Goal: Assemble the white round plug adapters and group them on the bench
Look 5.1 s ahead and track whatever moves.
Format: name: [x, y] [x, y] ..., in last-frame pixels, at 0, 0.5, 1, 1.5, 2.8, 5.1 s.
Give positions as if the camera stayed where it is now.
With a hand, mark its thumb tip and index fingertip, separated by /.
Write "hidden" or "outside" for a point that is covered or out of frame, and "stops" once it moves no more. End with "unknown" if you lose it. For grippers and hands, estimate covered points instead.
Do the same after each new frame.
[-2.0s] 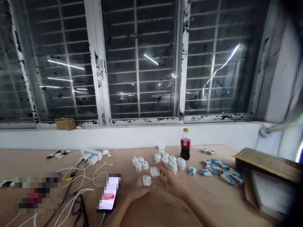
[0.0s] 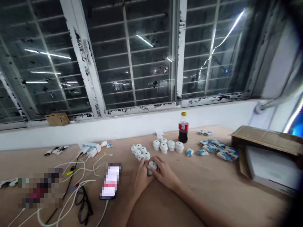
white round adapter base: [150, 172] [149, 172] [149, 172] [148, 173] [146, 163] [142, 155]
white round adapter cap: [152, 166] [152, 167] [152, 167] [153, 170] [149, 158] [146, 152]
white round adapter base: [164, 150] [164, 150] [164, 150] [164, 150] [164, 150] [147, 169]
white round adapter cap: [164, 146] [164, 146] [164, 146] [164, 146] [164, 146] [151, 168]
left hand: [154, 173]/[152, 162] [154, 174]/[156, 162] [154, 174]/[156, 162] [157, 179]/[159, 171] [146, 170]/[140, 157] [150, 174]/[150, 162]
right hand: [149, 166]/[147, 164] [152, 170]/[150, 168] [152, 172]/[148, 168] [151, 176]/[146, 169] [155, 168]/[149, 164] [150, 172]/[146, 166]

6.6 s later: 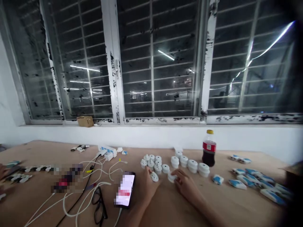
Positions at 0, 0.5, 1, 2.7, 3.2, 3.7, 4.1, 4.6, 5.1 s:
white round adapter base: [154, 177] [153, 172] [153, 168] hidden hidden hidden hidden hidden hidden
white round adapter cap: [172, 178] [167, 172] [166, 168] stops
white round adapter base: [175, 165] [175, 165] [175, 165] [162, 187] [161, 191] [153, 179] [149, 172] [148, 172] [145, 173]
white round adapter cap: [175, 160] [175, 160] [175, 160] [166, 185] [164, 188] [168, 187] [180, 177] [174, 168] [171, 165]
left hand: [159, 180]/[152, 173] [155, 178]/[149, 166] [155, 178]/[154, 179] unknown
right hand: [175, 179]/[170, 176] [170, 178]/[165, 177] [180, 174]/[175, 165] [165, 190]/[161, 183] [168, 194]/[159, 194] [169, 191]/[162, 184] [179, 179]/[181, 176] [177, 172]/[175, 171] [175, 172]/[172, 168]

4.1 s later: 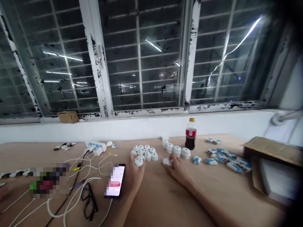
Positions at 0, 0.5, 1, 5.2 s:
white round adapter cap: [167, 162] [162, 154] [159, 153] hidden
white round adapter base: [186, 156] [186, 156] [186, 156] [152, 171]
white round adapter cap: [186, 151] [186, 151] [186, 151] [164, 161]
left hand: [142, 159]/[138, 157] [141, 162]/[137, 159] [134, 168]/[134, 156] [158, 173]/[154, 169]
right hand: [166, 163]/[168, 160] [164, 158]/[163, 157] [162, 158]/[160, 155] [163, 165]/[160, 158]

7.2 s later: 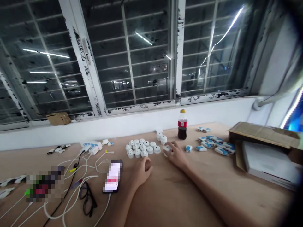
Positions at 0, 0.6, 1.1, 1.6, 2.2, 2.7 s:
white round adapter base: [166, 152] [148, 168] [147, 167] [146, 167] [139, 162] [137, 158]
white round adapter cap: [167, 148] [150, 163] [149, 163] [152, 165] [156, 155] [153, 154]
right hand: [165, 150]/[164, 146] [148, 163]/[148, 165] [149, 172]/[143, 159] [157, 168]/[147, 165] [160, 159]/[155, 157] [161, 151]/[159, 145]

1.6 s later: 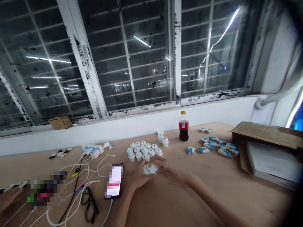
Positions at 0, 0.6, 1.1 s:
white round adapter base: [147, 170] [140, 165] [139, 161]
white round adapter cap: [153, 168] [158, 158] [155, 156]
left hand: [154, 173]/[151, 163] [141, 168]/[141, 160] [142, 164]/[134, 154]
right hand: [159, 171]/[149, 168] [161, 161]/[157, 160] [162, 153]/[160, 147]

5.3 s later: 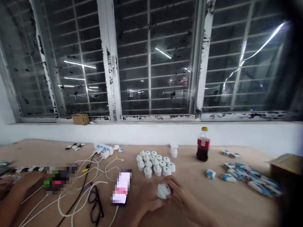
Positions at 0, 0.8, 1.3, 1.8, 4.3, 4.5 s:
white round adapter base: [161, 192] [160, 187] [160, 184] [154, 175] hidden hidden
white round adapter cap: [166, 189] [172, 177] [178, 178] [173, 171] stops
white round adapter base: [174, 154] [174, 154] [174, 154] [174, 154] hidden [155, 184]
white round adapter cap: [174, 151] [174, 151] [174, 151] [174, 151] [170, 187] [173, 183]
right hand: [168, 194]/[160, 184] [174, 182]/[168, 173] [183, 184]/[175, 176] [177, 181]/[172, 180] [171, 194]/[164, 184] [172, 186]/[167, 177]

